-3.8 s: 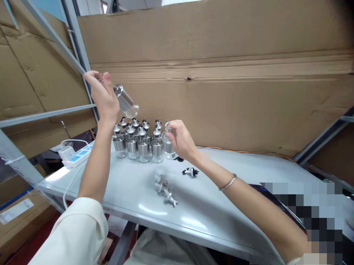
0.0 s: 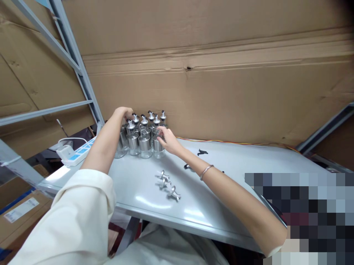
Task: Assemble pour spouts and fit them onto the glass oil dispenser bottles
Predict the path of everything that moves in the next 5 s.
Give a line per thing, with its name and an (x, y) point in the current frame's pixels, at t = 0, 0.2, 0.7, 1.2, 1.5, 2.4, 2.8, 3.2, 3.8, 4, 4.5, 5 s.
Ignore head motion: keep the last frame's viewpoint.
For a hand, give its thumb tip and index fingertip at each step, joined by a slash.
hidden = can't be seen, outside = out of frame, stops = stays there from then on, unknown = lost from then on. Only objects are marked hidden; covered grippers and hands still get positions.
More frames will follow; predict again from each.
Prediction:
glass bottle with steel sleeve: hidden hidden (125, 122) (92, 97) (99, 126) (106, 135) (96, 132) (106, 151) (129, 149) (130, 149) (134, 151) (133, 145)
glass bottle with steel sleeve: hidden hidden hidden hidden hidden (104, 143) (85, 145) (83, 164) (112, 153) (114, 149) (122, 142) (118, 141)
left hand: (138, 114)/(136, 116) (135, 119)/(134, 119) (132, 112)/(131, 111) (57, 71)/(60, 70) (103, 110)/(100, 107) (110, 124)/(111, 124) (92, 123)/(87, 123) (100, 136)/(95, 138) (121, 134)/(117, 134) (110, 130)/(109, 130) (120, 129)/(119, 124) (136, 148)/(131, 129)

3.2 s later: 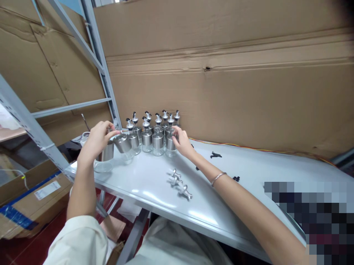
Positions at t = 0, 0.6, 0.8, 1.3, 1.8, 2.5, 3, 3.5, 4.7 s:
glass bottle with steel sleeve: (123, 144) (143, 145) (144, 145) (147, 147) (146, 142) (146, 139) (147, 139) (145, 140) (143, 139)
glass bottle with steel sleeve: (104, 155) (128, 147) (129, 143) (136, 138) (133, 136) (135, 136) (136, 136) (134, 135) (132, 135)
left hand: (118, 131)/(114, 132) (136, 130)/(133, 130) (127, 126)/(126, 126) (135, 126)/(134, 121) (149, 144)/(145, 126) (145, 140)/(125, 124) (145, 141)/(128, 125) (139, 141)/(135, 133) (157, 148)/(153, 132)
right hand: (173, 137)/(170, 128) (174, 137)/(171, 128) (174, 138)/(171, 127) (174, 137)/(171, 128) (174, 138)/(171, 128) (163, 148)/(176, 131) (166, 150)/(171, 138) unknown

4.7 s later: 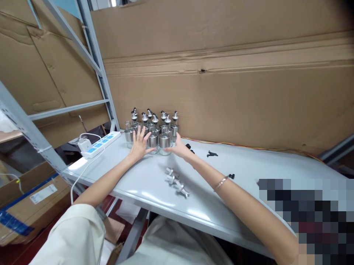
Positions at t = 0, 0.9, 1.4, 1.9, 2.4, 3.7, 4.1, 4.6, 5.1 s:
glass bottle with steel sleeve: (164, 142) (166, 142) (166, 142) (166, 142) (166, 143) (206, 173) (204, 173) (204, 171) (211, 182)
assembled black and silver pour spout: (206, 166) (206, 166) (206, 166) (206, 166) (204, 165) (228, 140) (220, 150) (220, 151) (227, 157)
silver pour spout body: (171, 172) (171, 172) (171, 172) (171, 172) (171, 172) (186, 160) (185, 161) (183, 161) (181, 162)
left hand: (156, 148)/(151, 133) (192, 170)/(191, 173) (191, 171)/(192, 168) (195, 164)/(193, 162) (169, 132)/(167, 125) (188, 159)/(189, 156) (185, 193)/(191, 173) (206, 180)/(203, 150) (221, 198)/(220, 186)
right hand: (162, 149)/(173, 130) (186, 196)/(187, 195) (186, 196)/(187, 194) (188, 193)/(188, 189) (204, 169)/(198, 168) (208, 157)/(218, 134) (204, 157)/(211, 145) (206, 158)/(213, 147) (208, 159)/(216, 155)

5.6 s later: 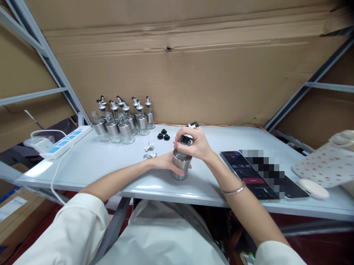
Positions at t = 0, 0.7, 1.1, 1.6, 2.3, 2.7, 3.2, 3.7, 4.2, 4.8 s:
glass bottle with steel sleeve: (180, 163) (180, 163) (180, 163) (179, 163) (183, 161) (144, 119) (142, 128) (141, 130) stops
assembled black and silver pour spout: (188, 135) (186, 138) (186, 138) (184, 138) (189, 139) (138, 101) (141, 111) (136, 112) stops
left hand: (185, 178)/(191, 166) (185, 177)/(190, 166) (187, 176)/(191, 166) (186, 176)/(191, 166) (192, 169)/(186, 149) (154, 125)/(142, 113) (147, 129)/(141, 121) (143, 126)/(135, 113) (157, 133)/(155, 140) (159, 137)/(155, 142)
right hand: (177, 142)/(179, 144) (177, 145)/(176, 144) (180, 144)/(178, 144) (178, 144)/(177, 145) (182, 142)/(175, 136) (195, 132)/(200, 115) (190, 133)/(186, 131) (190, 133)/(186, 129) (185, 137)/(180, 138) (186, 137)/(181, 138)

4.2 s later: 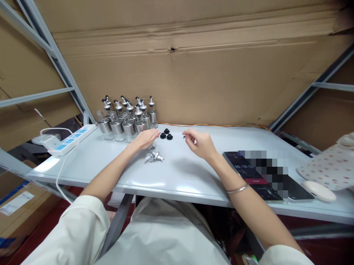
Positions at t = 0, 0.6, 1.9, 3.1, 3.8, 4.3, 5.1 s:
silver pour spout body: (152, 147) hidden (177, 146) (183, 157) stops
small black spout cap: hidden hidden hidden (202, 151) (202, 150) (191, 146) (186, 151)
left hand: (159, 132)/(158, 139) (162, 136)/(158, 141) (181, 156)/(179, 146) (185, 169)/(188, 162) stops
right hand: (188, 136)/(182, 137) (189, 136)/(184, 137) (180, 140)/(179, 142) (196, 139)/(192, 142) (204, 151)/(202, 151) (195, 147)/(194, 147) (183, 150)/(190, 151)

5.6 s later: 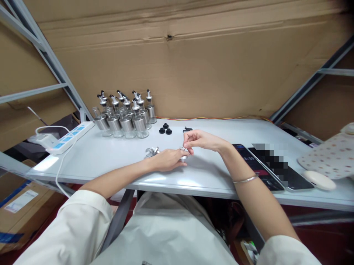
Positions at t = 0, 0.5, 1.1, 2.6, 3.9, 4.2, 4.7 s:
silver pour spout body: (184, 152) (182, 152) (184, 157) (184, 156) (183, 141) stops
small black spout cap: (184, 146) (184, 146) (186, 151) (187, 152) (185, 129) (185, 129) hidden
left hand: (186, 166)/(189, 158) (185, 167)/(187, 157) (185, 172)/(188, 162) (184, 172)/(187, 164) (165, 132)/(165, 124) (159, 133)/(162, 124) (162, 136)/(162, 134)
right hand: (183, 146)/(188, 147) (186, 147)/(176, 144) (189, 153)/(177, 154) (188, 153)/(182, 155) (181, 136)/(185, 139) (182, 137)/(185, 140) (181, 133)/(187, 141)

